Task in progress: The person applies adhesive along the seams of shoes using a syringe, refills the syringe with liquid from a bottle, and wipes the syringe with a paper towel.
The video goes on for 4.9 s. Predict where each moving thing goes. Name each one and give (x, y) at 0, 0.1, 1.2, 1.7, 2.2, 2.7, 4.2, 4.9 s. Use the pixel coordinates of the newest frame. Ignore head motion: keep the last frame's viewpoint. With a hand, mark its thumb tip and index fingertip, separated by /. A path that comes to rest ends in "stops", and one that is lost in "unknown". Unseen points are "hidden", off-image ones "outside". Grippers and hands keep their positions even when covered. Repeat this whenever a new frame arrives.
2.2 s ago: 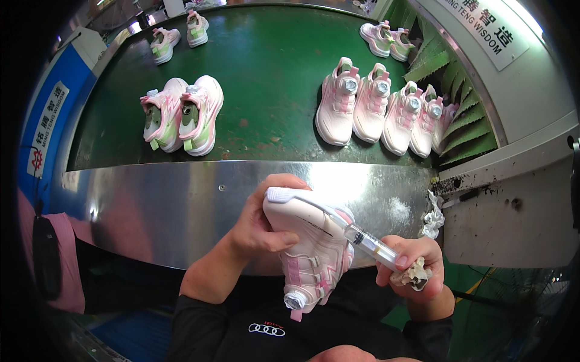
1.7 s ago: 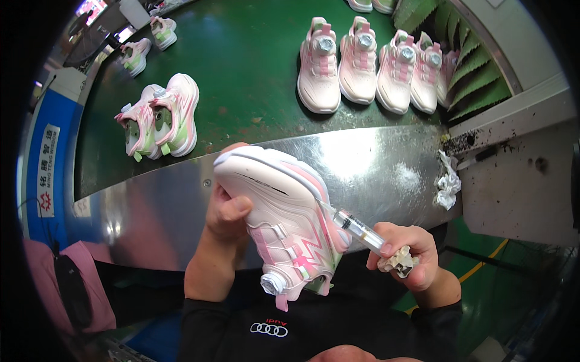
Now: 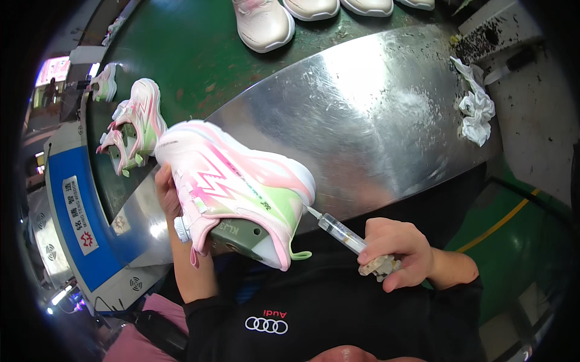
clear syringe with wrapped plunger: (344, 235) (344, 234) (314, 244) (344, 292) (403, 305) (404, 290) (391, 273) (387, 136)
pink and white dial sneaker: (236, 195) (235, 197) (253, 217) (258, 211) (287, 204) (296, 191) (289, 173) (227, 135)
left hand: (164, 164)/(192, 140) (161, 171)/(190, 149) (244, 283)/(250, 240) (280, 283)/(303, 237) (335, 259)/(355, 208) (348, 234)/(362, 181) (344, 226)/(368, 189) (226, 213)/(235, 166)
right hand: (383, 295)/(361, 261) (378, 293)/(359, 260) (331, 310)/(321, 278) (361, 357)/(349, 326) outside/(396, 345) (383, 341)/(392, 326) (377, 305)/(381, 303) (374, 186)/(381, 153)

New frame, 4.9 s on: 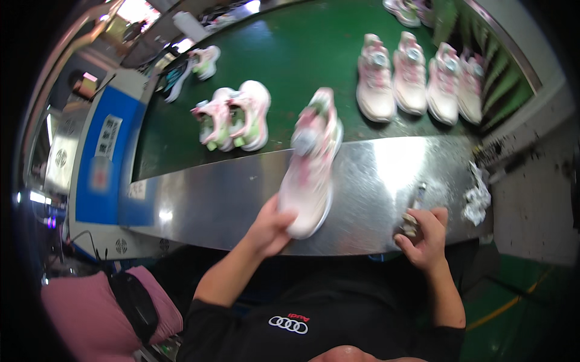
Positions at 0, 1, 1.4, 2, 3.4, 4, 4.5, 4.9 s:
clear syringe with wrapped plunger: (416, 205) (423, 210) (446, 207) (441, 224) (351, 217) (369, 215) (376, 210) (374, 222)
pink and white dial sneaker: (311, 165) (352, 87) stops
pink and white dial sneaker: (250, 116) (269, 114) (303, 182) (326, 192) (296, 218) (317, 200) (320, 197) (321, 192)
left hand: (294, 214)/(305, 189) (270, 126)/(252, 104) (310, 228)/(293, 185) (337, 146)/(327, 127) (307, 221)/(313, 173) (288, 193)/(296, 154) (295, 173)/(308, 146) (291, 162)/(315, 145)
right hand: (397, 237)/(409, 214) (408, 236)/(418, 216) (439, 230)/(447, 207) (438, 256)/(443, 224) (419, 281)/(369, 236) (385, 270)/(361, 232) (402, 264)/(382, 231) (397, 272)/(382, 243)

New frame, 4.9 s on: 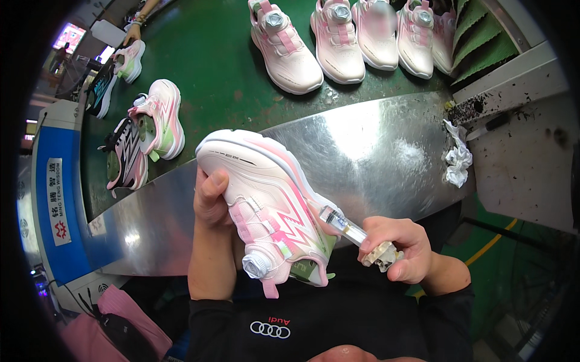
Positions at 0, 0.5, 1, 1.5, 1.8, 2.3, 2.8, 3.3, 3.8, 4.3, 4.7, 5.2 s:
clear syringe with wrapped plunger: (345, 227) (357, 256) (358, 256) (354, 253) (343, 250) (327, 250) (329, 258) (351, 290) (399, 302) (401, 295) (394, 290) (388, 285)
pink and white dial sneaker: (267, 210) (268, 205) (262, 206) (249, 212) (238, 222) (241, 230) (261, 242) (275, 236) (304, 235) (314, 229) (314, 220) (315, 211)
left hand: (220, 176)/(247, 140) (212, 160)/(244, 132) (210, 150)/(239, 134) (192, 164)/(220, 149) (184, 201)/(200, 187) (196, 256)/(189, 229) (237, 298)/(234, 258) (285, 300)/(297, 255) (344, 263)/(355, 241) (353, 254)/(363, 215) (355, 246)/(364, 210) (354, 244)/(373, 221)
right hand: (388, 284)/(362, 250) (395, 306)/(373, 277) (392, 304)/(374, 278) (379, 303)/(368, 277) (364, 303)/(354, 274) (341, 302)/(337, 276) (340, 312)/(336, 284) (368, 344)/(359, 318) (401, 360)/(402, 335) (387, 348)/(396, 326) (378, 324)/(386, 315) (373, 310)/(378, 305)

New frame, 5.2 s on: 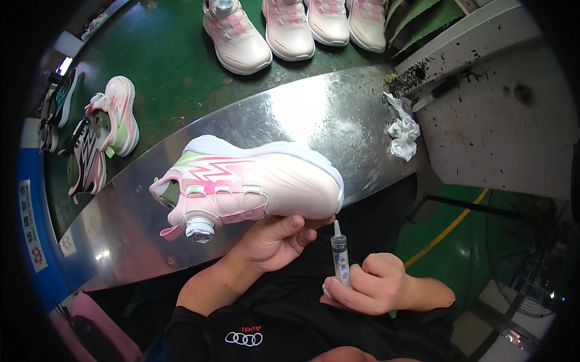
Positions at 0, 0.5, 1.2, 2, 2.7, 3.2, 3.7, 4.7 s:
clear syringe with wrapped plunger: (341, 261) (341, 257) (350, 185) (324, 156) (325, 151) (366, 160) (353, 167) (243, 204)
pink and white dial sneaker: (249, 186) (248, 183) (220, 210) (212, 50) stops
pink and white dial sneaker: (118, 116) (118, 116) (118, 116) (118, 116) (151, 154) (204, 177) (209, 185) (209, 222)
left hand: (295, 218)/(313, 194) (297, 216)/(316, 192) (246, 265)/(264, 230) (153, 156)/(139, 150) (150, 202)/(123, 167) (160, 142)/(165, 144) (185, 162)/(183, 118) (211, 226)/(200, 161)
right hand: (330, 289)/(332, 283) (333, 284)/(336, 279) (341, 228)/(347, 199) (316, 195)/(317, 169) (319, 192)/(321, 167) (360, 184)/(362, 155) (397, 225)/(367, 172) (384, 253)/(284, 223)

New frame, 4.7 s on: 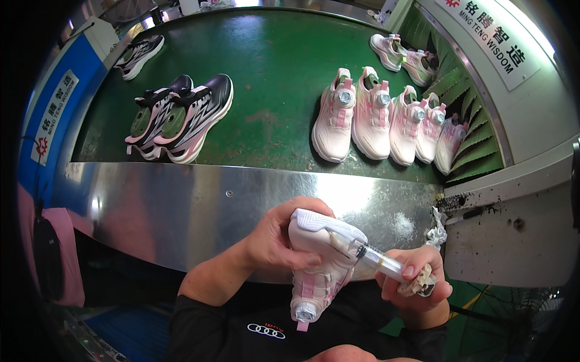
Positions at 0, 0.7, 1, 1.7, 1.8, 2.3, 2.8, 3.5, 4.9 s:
clear syringe with wrapped plunger: (382, 262) (375, 253) (367, 255) (356, 290) (356, 292) (352, 291) (340, 282) (335, 288) (390, 328)
pink and white dial sneaker: (324, 264) (319, 244) (328, 234) (307, 230) (307, 231) (293, 235) (267, 243) (261, 263) (342, 263)
left hand: (316, 267)/(330, 218) (302, 225)/(314, 191) (303, 211)/(330, 190) (274, 178)/(293, 170) (273, 177)/(294, 171) (255, 172)/(274, 169) (219, 231)/(224, 207) (219, 297)/(211, 260) (340, 300)/(352, 272)
right hand: (453, 291)/(405, 277) (422, 290)/(388, 268) (405, 294)/(377, 273) (386, 329)/(365, 309) (385, 330)/(365, 311) (375, 329)/(362, 308) (348, 323)/(348, 301) (343, 331)/(340, 308) outside/(390, 351)

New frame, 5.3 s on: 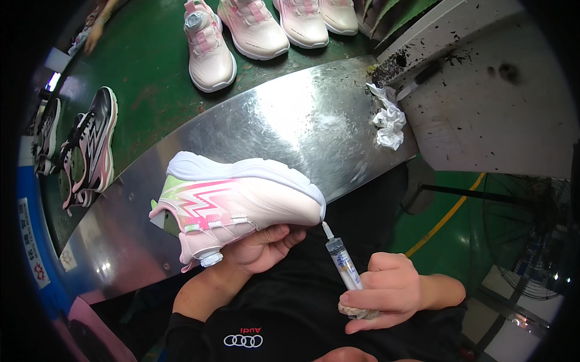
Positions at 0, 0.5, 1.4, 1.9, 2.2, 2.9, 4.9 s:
clear syringe with wrapped plunger: (345, 266) (333, 262) (329, 260) (324, 151) (319, 150) (312, 146) (211, 219)
pink and white dial sneaker: (236, 205) (228, 190) (224, 190) (196, 222) (166, 116) (174, 54) (174, 54)
black and pink sneaker: (93, 147) (93, 147) (93, 147) (93, 147) (93, 147) (99, 135) (181, 229)
left hand: (283, 229)/(287, 188) (275, 222)/(295, 193) (273, 221)/(295, 195) (203, 287)/(211, 239) (170, 174)/(180, 149) (101, 158)/(83, 148) (173, 218)/(152, 156)
right hand: (347, 324)/(346, 300) (327, 295)/(329, 286) (324, 290)/(326, 286) (313, 198)/(316, 169) (311, 192)/(312, 166) (305, 192)/(306, 166) (398, 318)/(257, 251)

